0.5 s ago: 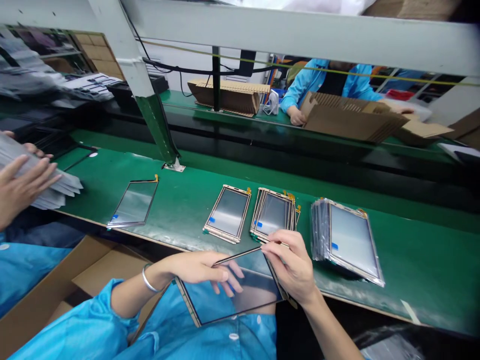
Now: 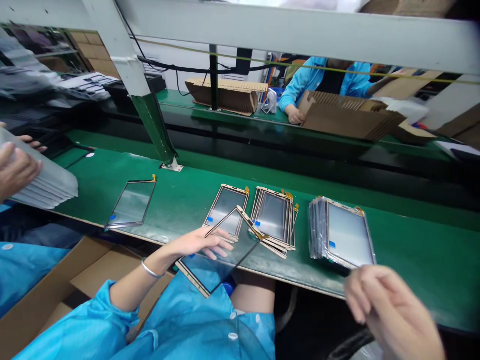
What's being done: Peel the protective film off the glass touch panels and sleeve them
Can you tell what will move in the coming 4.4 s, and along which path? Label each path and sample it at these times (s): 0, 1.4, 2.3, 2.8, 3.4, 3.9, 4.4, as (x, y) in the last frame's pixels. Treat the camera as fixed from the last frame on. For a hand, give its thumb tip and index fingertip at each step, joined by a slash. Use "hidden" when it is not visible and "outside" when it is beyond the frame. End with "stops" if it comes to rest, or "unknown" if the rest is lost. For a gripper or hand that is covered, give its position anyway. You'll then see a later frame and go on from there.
black-framed glass touch panel: (221, 251) (247, 231) (237, 230) (231, 235) (230, 228) (178, 208) (168, 206)
left hand: (224, 242)/(229, 242) (236, 228)/(247, 215) (233, 237)/(241, 221) (225, 234)/(232, 219) (219, 235)/(225, 218) (176, 203)/(170, 193) (174, 206)/(170, 189)
right hand: (355, 271)/(352, 280) (355, 350)/(351, 359) (242, 267)/(245, 285) (315, 269)/(312, 279) (255, 273)/(254, 278) unknown

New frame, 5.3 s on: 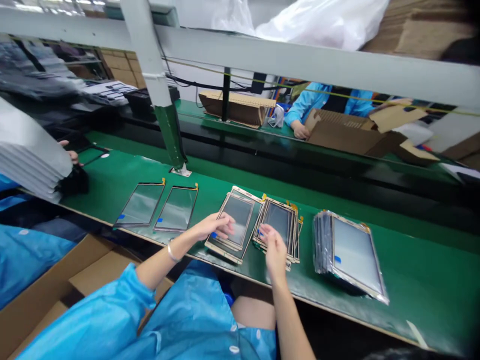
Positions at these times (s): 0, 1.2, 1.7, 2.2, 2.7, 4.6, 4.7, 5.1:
black-framed glass touch panel: (233, 224) (232, 288) (238, 256) (247, 226) (250, 232) (101, 185) (112, 183) (112, 183)
left hand: (235, 219)/(233, 223) (233, 281)/(238, 283) (232, 238)/(237, 241) (238, 225)/(243, 215) (237, 239)/(248, 226) (119, 171)/(112, 163) (160, 180)/(162, 172) (228, 218)/(227, 205)
right hand: (267, 230)/(258, 225) (270, 249)/(267, 254) (351, 337)/(348, 356) (348, 359)/outside (269, 280)/(269, 293) unknown

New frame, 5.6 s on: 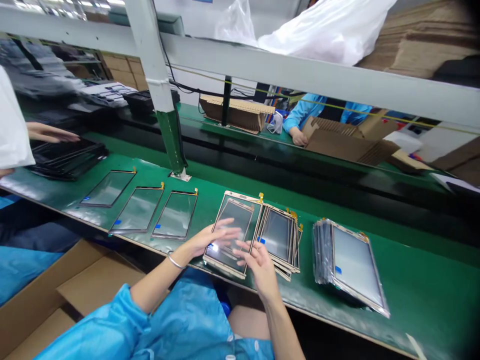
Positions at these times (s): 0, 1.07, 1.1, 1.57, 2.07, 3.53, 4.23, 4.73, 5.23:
black-framed glass touch panel: (233, 231) (235, 297) (235, 297) (238, 304) (227, 268) (269, 252) (258, 250) (255, 272) (262, 250)
left hand: (227, 231)/(231, 218) (237, 295)/(246, 293) (237, 295)/(246, 294) (237, 297)/(245, 296) (229, 263)/(233, 260) (259, 252)/(268, 241) (250, 259)/(258, 245) (246, 261)/(258, 256) (255, 255)/(258, 240)
right hand: (246, 250)/(246, 244) (271, 261)/(266, 263) (272, 261)/(267, 263) (283, 271)/(278, 276) (329, 274)/(326, 274) (332, 356)/(319, 352) (264, 287)/(264, 303) unknown

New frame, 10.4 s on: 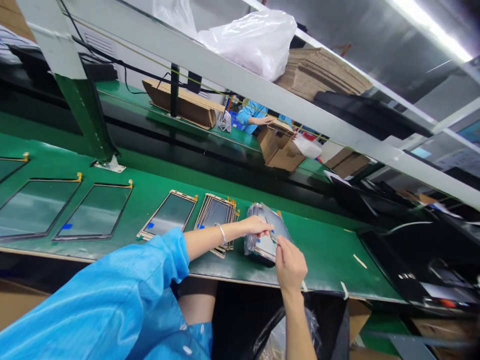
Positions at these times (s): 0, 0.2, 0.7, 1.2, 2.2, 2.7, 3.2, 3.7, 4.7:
black-framed glass touch panel: (273, 230) (272, 228) (278, 232) (285, 233) (291, 239) (291, 238) (262, 232) (211, 232) (187, 257)
clear plastic film: hidden hidden hidden hidden hidden (273, 234) (263, 207) (322, 257) hidden
left hand: (273, 227)/(267, 236) (263, 222)/(262, 232) (277, 228)/(272, 236) (291, 213)/(287, 223) (308, 222)/(302, 226) (278, 212)/(275, 213) (261, 209)/(269, 225) (205, 214)/(207, 221) (174, 235)/(180, 211)
right hand: (278, 248)/(275, 239) (273, 246)/(270, 239) (274, 259)/(277, 252) (307, 241)/(291, 241) (304, 225)/(306, 235) (303, 223)/(307, 234) (256, 211)/(258, 223) (325, 245)/(319, 247) unknown

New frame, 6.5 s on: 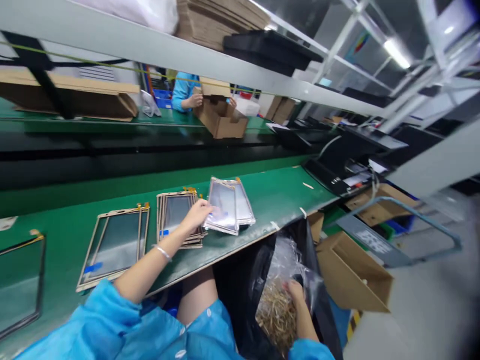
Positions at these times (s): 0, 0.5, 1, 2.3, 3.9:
black-framed glass touch panel: (223, 206) (202, 216) (185, 236) (150, 246) (164, 221)
clear plastic sleeve: (223, 206) (205, 216) (180, 238) (125, 257) (156, 290)
left hand: (218, 208)/(216, 208) (188, 228)/(192, 211) (177, 247)/(186, 230) (131, 237)/(169, 227) (115, 281)/(120, 286)

